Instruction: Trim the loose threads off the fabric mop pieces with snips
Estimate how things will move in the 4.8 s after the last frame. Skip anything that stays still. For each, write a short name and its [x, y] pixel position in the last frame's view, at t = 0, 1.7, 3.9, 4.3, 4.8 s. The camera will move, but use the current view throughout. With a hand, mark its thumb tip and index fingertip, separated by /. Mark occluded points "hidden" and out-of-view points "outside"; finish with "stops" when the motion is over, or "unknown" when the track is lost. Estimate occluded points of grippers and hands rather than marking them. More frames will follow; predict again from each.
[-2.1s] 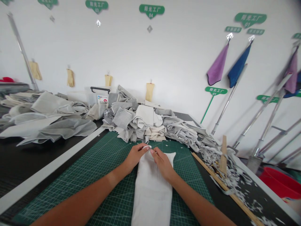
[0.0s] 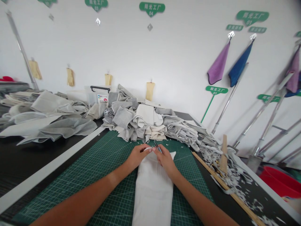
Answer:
white fabric mop piece: [154, 188] [160, 182] [172, 178] [165, 177] [164, 180]
blue-handled thread snips: hidden [172, 137] hidden [156, 145] [153, 149]
left hand: [152, 149]/[151, 152] [159, 155]/[162, 154] [142, 145]/[141, 146] [144, 148]/[143, 150] [145, 148]/[144, 151]

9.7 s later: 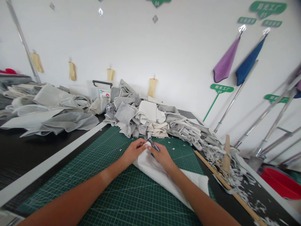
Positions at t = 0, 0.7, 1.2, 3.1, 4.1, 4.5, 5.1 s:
white fabric mop piece: [166, 180] [169, 176] [177, 160] [158, 178] [163, 187] stops
blue-handled thread snips: [154, 146] [163, 139] [203, 118] [188, 144] [157, 148] stops
left hand: [148, 146]/[148, 146] [150, 148]/[151, 150] [149, 139]/[154, 134] [144, 135]/[145, 136] [150, 144]/[151, 146] stops
right hand: [150, 147]/[152, 151] [157, 138]/[157, 141] [191, 117]/[193, 120] [181, 144]/[181, 147] [154, 146]/[153, 148] stops

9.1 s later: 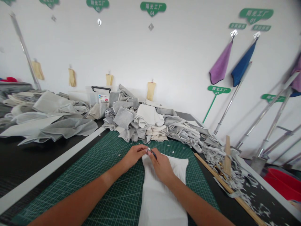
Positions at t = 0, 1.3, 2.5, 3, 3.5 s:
right hand: [151, 153]/[150, 155] [151, 152]/[150, 155] [152, 150]/[150, 155] [154, 147]/[154, 152] [151, 150]/[149, 152]

